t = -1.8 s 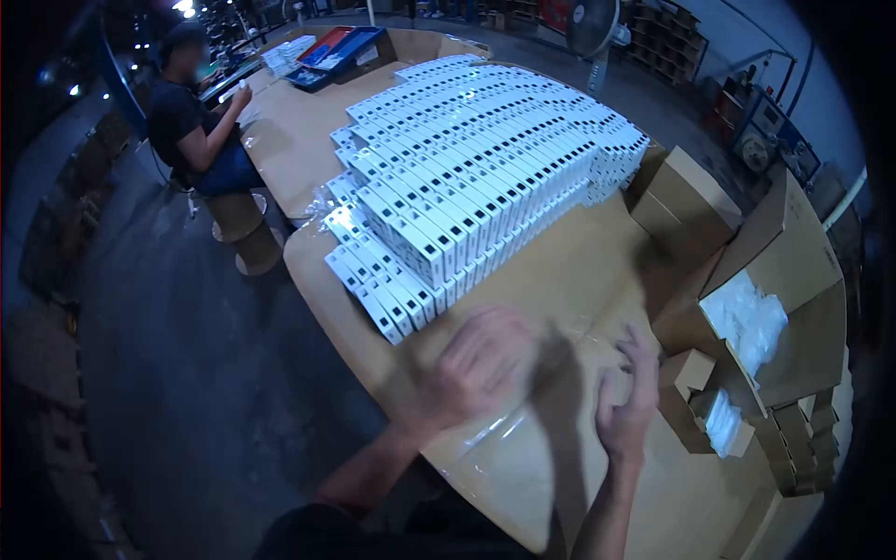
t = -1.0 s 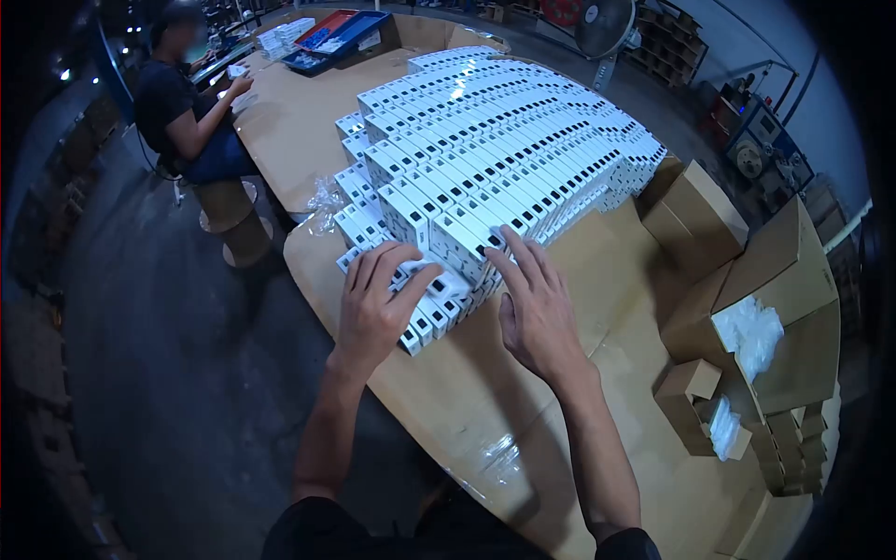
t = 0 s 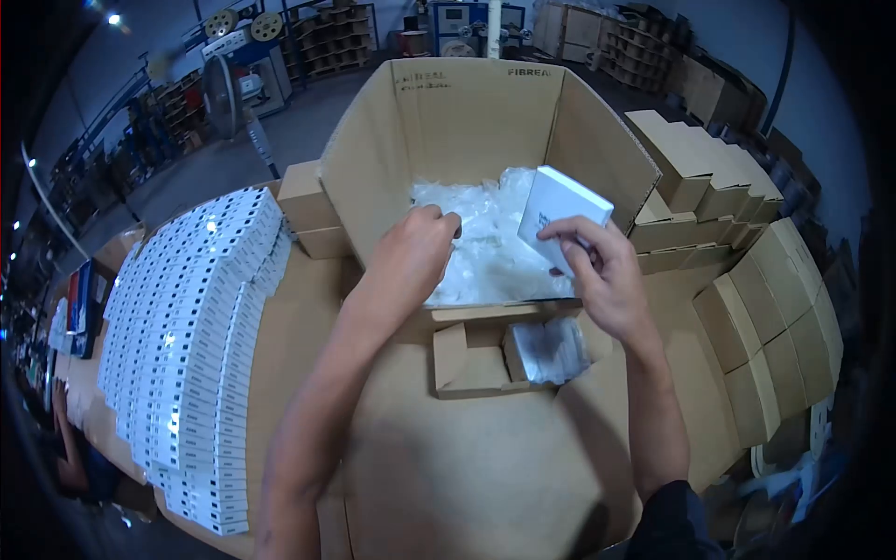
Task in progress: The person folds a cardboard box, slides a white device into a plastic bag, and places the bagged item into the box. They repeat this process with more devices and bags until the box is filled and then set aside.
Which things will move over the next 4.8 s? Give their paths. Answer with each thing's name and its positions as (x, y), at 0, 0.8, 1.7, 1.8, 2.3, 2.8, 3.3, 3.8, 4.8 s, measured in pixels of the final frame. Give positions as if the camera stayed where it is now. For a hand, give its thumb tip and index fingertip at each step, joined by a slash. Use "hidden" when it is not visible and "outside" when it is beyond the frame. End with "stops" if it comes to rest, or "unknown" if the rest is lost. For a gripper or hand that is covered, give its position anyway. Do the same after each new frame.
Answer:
white square device: (564, 220) (562, 198) (573, 326) (572, 362) (554, 459) (546, 435) (549, 445) (515, 445) (517, 440)
clear plastic bag: hidden (502, 277) (512, 357) (510, 390) (476, 445) (481, 442) (485, 444) (474, 476) (475, 451)
left hand: (445, 248)/(451, 232) (499, 285)/(498, 273) (460, 356)/(456, 347) (444, 378)/(443, 370) (479, 462)/(480, 440) (403, 423)/(421, 416) (455, 436)/(449, 427) (459, 441)/(450, 431) (480, 468)/(467, 440)
right hand: (568, 243)/(547, 236) (556, 223)/(544, 212) (544, 355)/(542, 349) (547, 385)/(543, 376) (499, 483)/(524, 457) (524, 447)/(521, 443) (526, 457)/(524, 447) (498, 463)/(498, 457) (502, 467)/(505, 450)

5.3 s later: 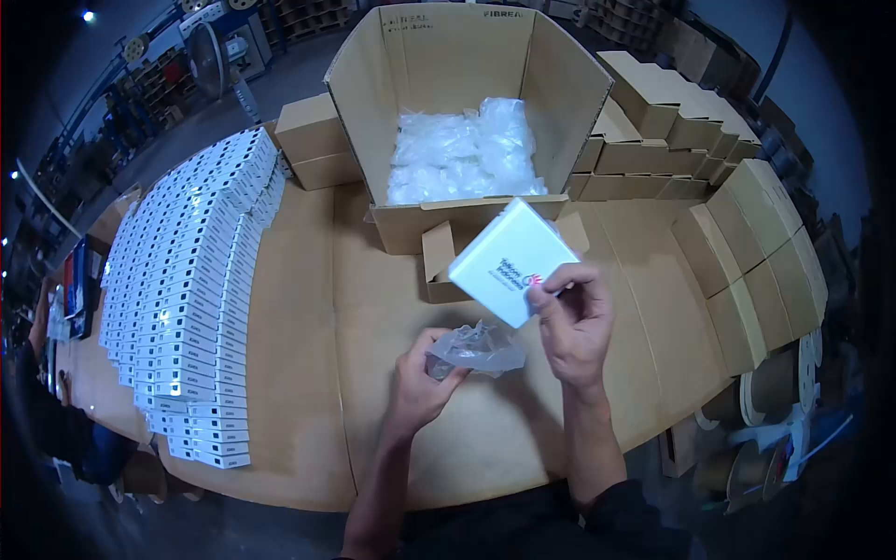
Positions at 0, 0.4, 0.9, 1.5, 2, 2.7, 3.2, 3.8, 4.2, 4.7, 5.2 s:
white square device: (514, 263) (497, 301) (490, 311) (454, 314) (424, 306) (413, 306) (406, 302) (401, 303) (406, 300) (413, 317) (429, 342)
clear plastic bag: (477, 351) (464, 356) (469, 356) (462, 371) (448, 362) (444, 358) (434, 357) (428, 361) (421, 363) (418, 370) (431, 384)
left hand: (471, 360)/(458, 337) (464, 363)/(450, 340) (467, 364)/(452, 339) (433, 348)/(439, 330) (402, 330)/(412, 322) (389, 329)/(401, 321) (393, 335)/(396, 313) (380, 328)/(392, 320) (369, 318)/(389, 308) (374, 315)/(395, 306) (392, 339)/(409, 331)
right hand: (527, 294)/(546, 285) (519, 315)/(526, 309) (521, 315)/(510, 317) (476, 305)/(457, 296) (458, 342)/(466, 321) (467, 320)/(468, 316) (436, 333)/(444, 310) (448, 335)/(453, 323) (454, 325)/(456, 317) (448, 336)/(450, 331) (465, 343)/(467, 339)

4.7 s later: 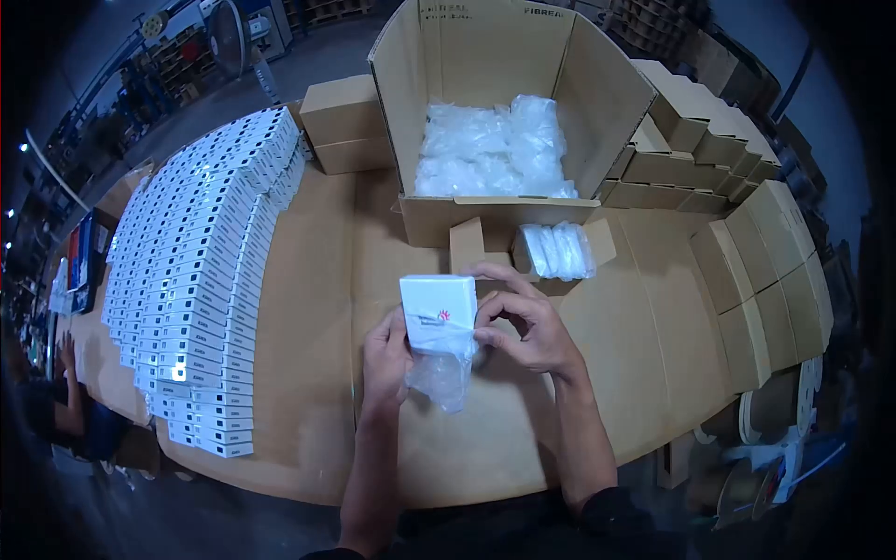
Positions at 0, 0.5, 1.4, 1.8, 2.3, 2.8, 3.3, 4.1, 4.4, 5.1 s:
white square device: (440, 314) (453, 340) (441, 370) (451, 373) (465, 358) (472, 371) (470, 368) (466, 368) (468, 366) (487, 358)
clear plastic bag: (441, 368) (452, 383) (466, 407) (474, 395) (469, 388) (471, 383) (470, 367) (467, 365) (468, 363) (487, 358)
left hand: (397, 309)/(419, 300) (414, 335)/(432, 327) (439, 381)/(435, 360) (446, 378)/(445, 354) (422, 373)/(422, 361) (434, 378)/(430, 373) (427, 353)/(424, 350) (454, 362)/(456, 346) (438, 352)/(446, 355) (475, 366)/(478, 346)
right hand: (477, 336)/(480, 331) (493, 344)/(495, 339) (500, 370)/(492, 372) (505, 363)/(503, 352) (497, 373)/(505, 356) (513, 372)/(512, 367) (502, 368)/(511, 334) (500, 361)/(490, 354) (497, 373)/(491, 355) (514, 369)/(510, 352)

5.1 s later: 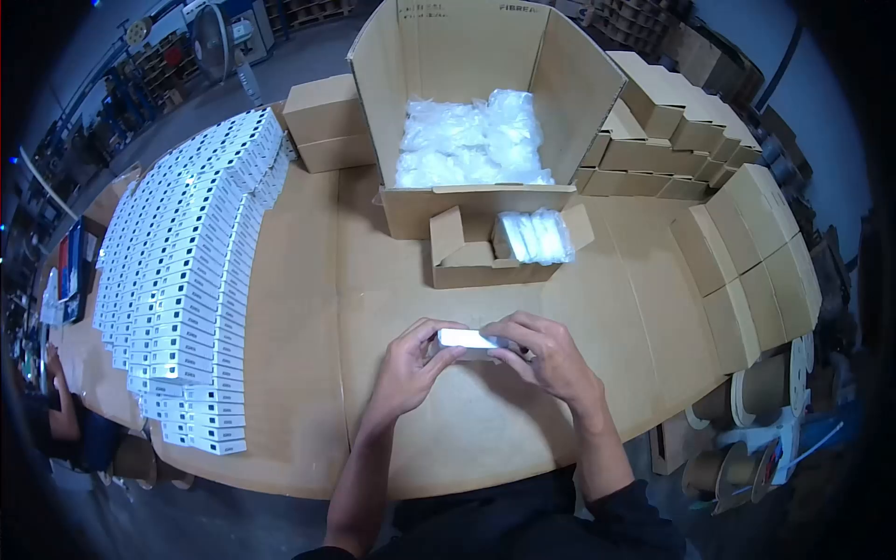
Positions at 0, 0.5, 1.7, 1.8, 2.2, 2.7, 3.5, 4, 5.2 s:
white square device: (470, 343) (544, 228) (523, 232) (510, 248) (504, 238) stops
clear plastic bag: (470, 343) (544, 231) (523, 232) (510, 248) (504, 238) stops
white square device: (154, 375) (154, 375) (154, 375) (154, 375) (150, 398) (163, 401) (426, 242) (527, 98) (538, 277)
clear plastic bag: hidden hidden hidden hidden hidden hidden hidden (438, 138) (497, 325)
left hand: (459, 350)/(461, 330) (500, 295)/(496, 255) (430, 351)/(422, 319) (353, 380)/(333, 354) (185, 406)/(156, 385) (175, 407)/(165, 387) (407, 301)/(403, 269) (435, 129)/(437, 128) (471, 288)/(459, 277)
right hand: (497, 350)/(492, 333) (565, 260)/(575, 259) (513, 251)/(510, 233) (461, 269)/(451, 250) (209, 367)/(179, 354) (199, 360)/(168, 355) (441, 271)/(420, 270) (521, 114)/(512, 107) (527, 308)/(515, 297)

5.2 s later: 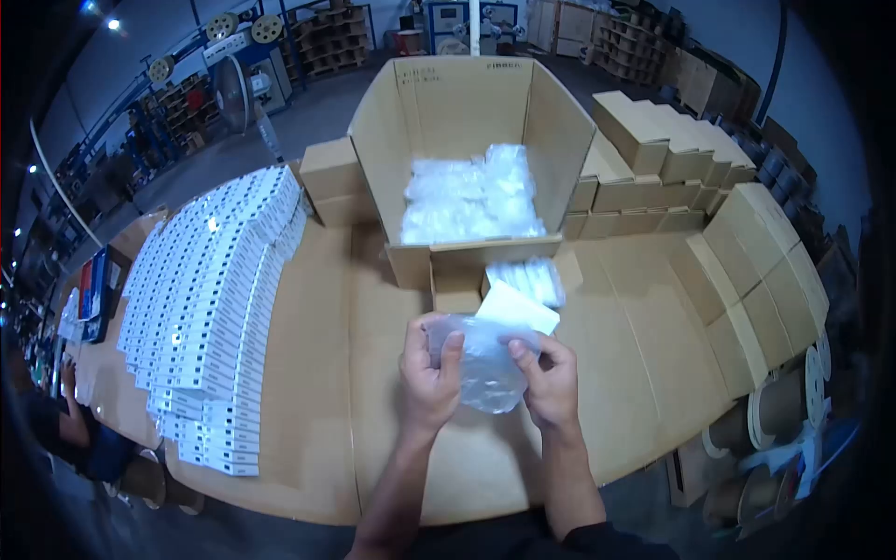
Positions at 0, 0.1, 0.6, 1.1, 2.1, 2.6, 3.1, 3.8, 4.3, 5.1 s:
white square device: (515, 319) (517, 331) (508, 368) (511, 375) (541, 340) (467, 354) (453, 372) (446, 380) (450, 378) (443, 387)
clear plastic bag: (480, 363) (473, 391) (448, 399) (477, 410) (456, 392) (454, 402) (455, 407) (446, 376) (445, 371) (438, 382)
left hand: (454, 330)/(446, 321) (440, 363)/(430, 350) (390, 378)/(378, 368) (474, 398)/(460, 394) (469, 412)/(447, 379) (468, 414)/(449, 384) (451, 399)/(447, 378) (406, 375)/(420, 356) (429, 377)/(427, 352) (408, 368)/(429, 364)
right hand: (508, 347)/(499, 338) (525, 356)/(513, 342) (486, 400)/(488, 393) (492, 402)/(499, 394) (552, 355)/(565, 324) (483, 351)/(513, 332) (456, 352)/(472, 339) (484, 361)/(480, 361) (462, 380)/(470, 348) (461, 395)/(455, 373)

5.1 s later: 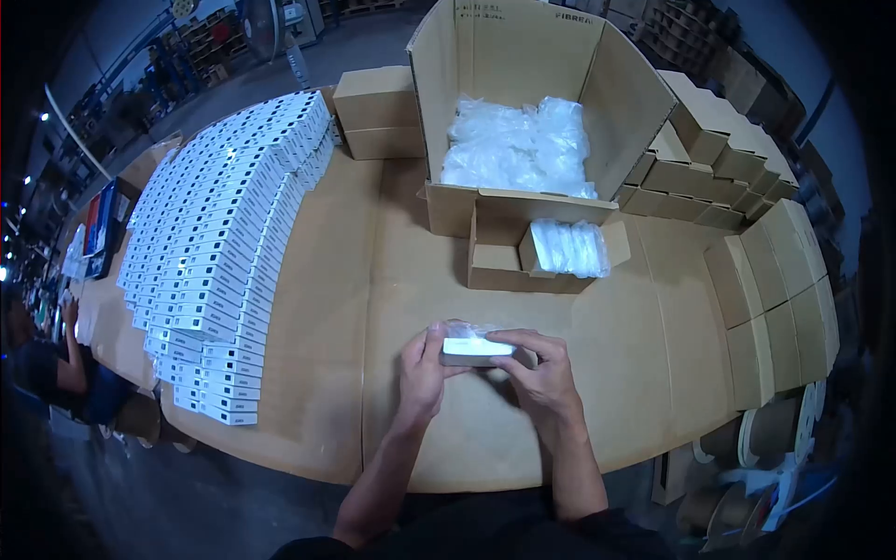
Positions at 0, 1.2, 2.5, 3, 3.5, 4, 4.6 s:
white square device: (476, 350) (537, 233) (531, 246) stops
clear plastic bag: (473, 344) (535, 228) (531, 246) stops
white square device: (175, 329) (175, 329) (175, 329) (174, 348) (190, 363) (471, 204) (578, 109)
left hand: (437, 324)/(459, 321) (475, 319)/(478, 265) (287, 384)/(248, 348) (203, 360)/(176, 332) (212, 390)/(194, 373) (439, 237)/(432, 207) (508, 117)/(498, 107)
right hand: (493, 361)/(490, 336) (553, 267)/(559, 263) (370, 319)/(345, 284) (231, 321)/(200, 310) (250, 339)/(217, 300) (482, 235)/(465, 230) (553, 126)/(561, 108)

